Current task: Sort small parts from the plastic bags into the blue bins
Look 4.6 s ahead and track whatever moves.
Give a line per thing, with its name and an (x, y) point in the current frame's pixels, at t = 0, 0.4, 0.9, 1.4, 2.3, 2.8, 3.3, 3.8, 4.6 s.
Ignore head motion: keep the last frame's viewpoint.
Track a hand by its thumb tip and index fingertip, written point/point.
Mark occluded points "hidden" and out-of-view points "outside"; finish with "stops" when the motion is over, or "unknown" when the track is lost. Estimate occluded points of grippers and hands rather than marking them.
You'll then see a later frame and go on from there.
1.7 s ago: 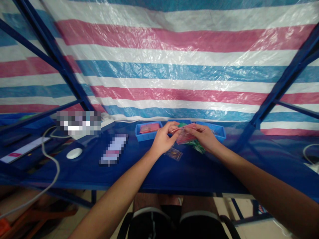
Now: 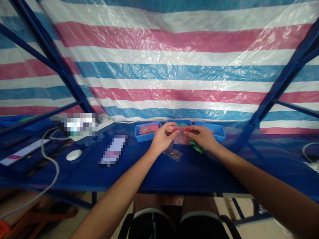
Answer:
pink plastic parts bag: (182, 136) (182, 130) (179, 128) (187, 128) (182, 132) (183, 136) (180, 129) (181, 132) (158, 119)
left hand: (179, 132)/(177, 126) (178, 131)/(177, 125) (178, 130)/(178, 132) (182, 134)/(180, 128) (182, 136)/(182, 129) (180, 134)/(182, 124) (176, 130)/(177, 124) (173, 124)/(183, 128) (156, 123)/(156, 118)
right hand: (184, 133)/(184, 133) (185, 131)/(186, 129) (187, 127)/(187, 126) (186, 129)/(189, 129) (187, 130)/(187, 128) (184, 134)/(182, 132) (185, 134)/(184, 132) (189, 134)/(183, 131) (185, 134)/(184, 127)

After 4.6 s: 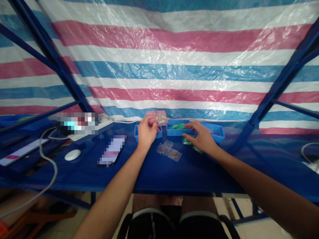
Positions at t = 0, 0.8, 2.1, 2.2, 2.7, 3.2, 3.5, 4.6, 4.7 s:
pink plastic parts bag: (158, 119) (152, 126) (156, 127) (157, 127) (149, 128) stops
small clear parts bag: (173, 155) (173, 155) (172, 153) (172, 152) (180, 135) (179, 136) (180, 136) (185, 137) (184, 136)
left hand: (155, 123)/(156, 118) (148, 128)/(150, 127) (155, 125)/(154, 128) (156, 124)/(156, 127) (178, 138)/(178, 128) (178, 138)/(178, 123) (179, 141)/(181, 124) (181, 141)/(189, 135) (180, 140)/(188, 134)
right hand: (185, 135)/(184, 127) (184, 136)/(182, 131) (175, 158)/(169, 157) (176, 155)/(171, 154) (182, 133)/(181, 132) (181, 140)/(181, 131) (181, 138)/(181, 133) (184, 134)/(185, 123) (184, 133)/(184, 127)

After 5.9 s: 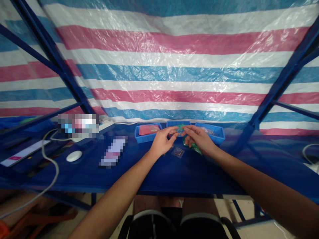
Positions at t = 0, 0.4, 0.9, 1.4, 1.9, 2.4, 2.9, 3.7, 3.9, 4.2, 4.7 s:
small clear parts bag: (180, 132) (178, 135) (180, 135) (182, 136) (181, 131) (200, 125) hidden hidden hidden hidden hidden
small clear parts bag: (178, 153) (178, 153) (178, 153) (178, 153) (178, 153) (179, 153) (177, 148) (179, 137) stops
left hand: (178, 134)/(179, 128) (179, 135)/(175, 122) (178, 130)/(181, 134) (179, 138)/(184, 129) (179, 133)/(179, 131) (185, 150)/(185, 142) (183, 152)/(185, 150) (182, 137)/(179, 132) (181, 136)/(179, 131) (182, 138)/(180, 133) (182, 140)/(180, 131)
right hand: (185, 130)/(182, 128) (184, 138)/(175, 133) (182, 137)/(179, 136) (183, 134)/(182, 136) (185, 129)/(184, 134) (199, 123)/(197, 121) (187, 133)/(185, 132) (179, 141)/(180, 131) (180, 138)/(181, 134) (181, 138)/(182, 135) (182, 137)/(183, 132)

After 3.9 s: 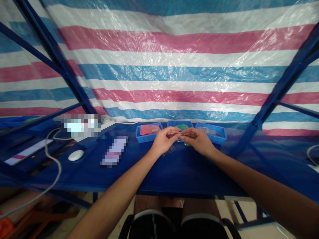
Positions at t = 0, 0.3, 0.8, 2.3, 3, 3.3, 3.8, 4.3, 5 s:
small clear parts bag: (181, 137) (181, 138) (182, 136) (180, 134) (181, 135) (189, 128) (203, 129) hidden hidden
small clear parts bag: (172, 149) (172, 149) (172, 149) (172, 149) (172, 149) (172, 149) (171, 149) (171, 149) (172, 141)
left hand: (182, 136)/(180, 131) (183, 138)/(181, 133) (183, 140)/(181, 131) (180, 134)/(176, 126) (181, 136)/(179, 129) (183, 143)/(185, 137) (178, 146)/(182, 144) (171, 145)/(177, 145) (173, 138)/(178, 138)
right hand: (181, 138)/(182, 135) (182, 138)/(183, 135) (183, 137)/(184, 132) (183, 136)/(186, 131) (182, 138)/(184, 132) (193, 129)/(190, 127) (202, 126)/(206, 129) (191, 133)/(192, 134) (181, 154)/(176, 151)

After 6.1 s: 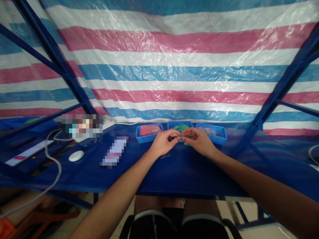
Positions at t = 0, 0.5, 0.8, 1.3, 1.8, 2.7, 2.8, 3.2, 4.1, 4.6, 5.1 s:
small clear parts bag: (181, 138) (181, 139) (181, 141) (181, 138) (183, 136) (181, 135) (182, 135) (186, 133) hidden hidden hidden
green plastic parts bag: (190, 141) (190, 141) (190, 141) (190, 141) (190, 141) (190, 141) (190, 141) (190, 141) (190, 141) (179, 144) (177, 132)
green plastic parts bag: (200, 149) (200, 149) (200, 149) (200, 149) (200, 149) (200, 149) (200, 149) (200, 149) (195, 153) stops
left hand: (181, 138)/(182, 135) (181, 140)/(181, 140) (180, 139)/(180, 140) (180, 135)/(181, 133) (180, 140)/(184, 129) (178, 138)/(185, 133) (179, 138)/(184, 133) (181, 138)/(182, 134) (179, 138)/(181, 138) (179, 136)/(180, 138) (177, 137)/(177, 129)
right hand: (182, 139)/(183, 134) (183, 143)/(181, 136) (181, 140)/(182, 136) (183, 139)/(184, 133) (185, 136)/(186, 132) (186, 134)/(185, 130) (186, 133)/(185, 130) (190, 131)/(190, 132) (205, 155)/(188, 148) (184, 147)/(177, 148) (182, 136)/(181, 132)

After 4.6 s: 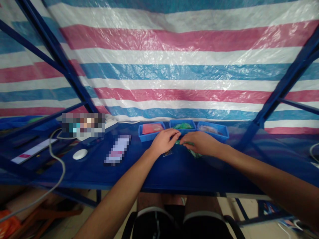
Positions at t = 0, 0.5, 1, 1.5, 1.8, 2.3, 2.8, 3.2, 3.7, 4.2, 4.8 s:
small clear parts bag: (168, 153) (168, 153) (168, 153) (168, 153) (168, 153) (168, 153) (168, 153) (168, 153) (168, 153) (167, 151) (185, 137)
green plastic parts bag: (181, 142) (179, 130) (182, 132) (183, 132) (182, 132) (183, 135) (183, 130) (182, 129) (211, 117) (218, 131) (218, 131)
left hand: (181, 135)/(182, 137) (179, 135)/(179, 127) (183, 135)/(181, 128) (186, 141)/(185, 129) (180, 133)/(180, 129) (183, 138)/(186, 132) (183, 135)/(182, 124) (180, 133)/(180, 128) (179, 133)/(180, 128) (172, 126)/(173, 124) (183, 135)/(184, 135)
right hand: (186, 145)/(179, 146) (184, 134)/(183, 131) (185, 137)/(184, 130) (186, 131)/(184, 128) (184, 132)/(183, 132) (185, 131)/(188, 135) (186, 130)/(185, 125) (187, 129)/(185, 136) (208, 119)/(210, 119) (176, 160)/(167, 156) (185, 139)/(183, 137)

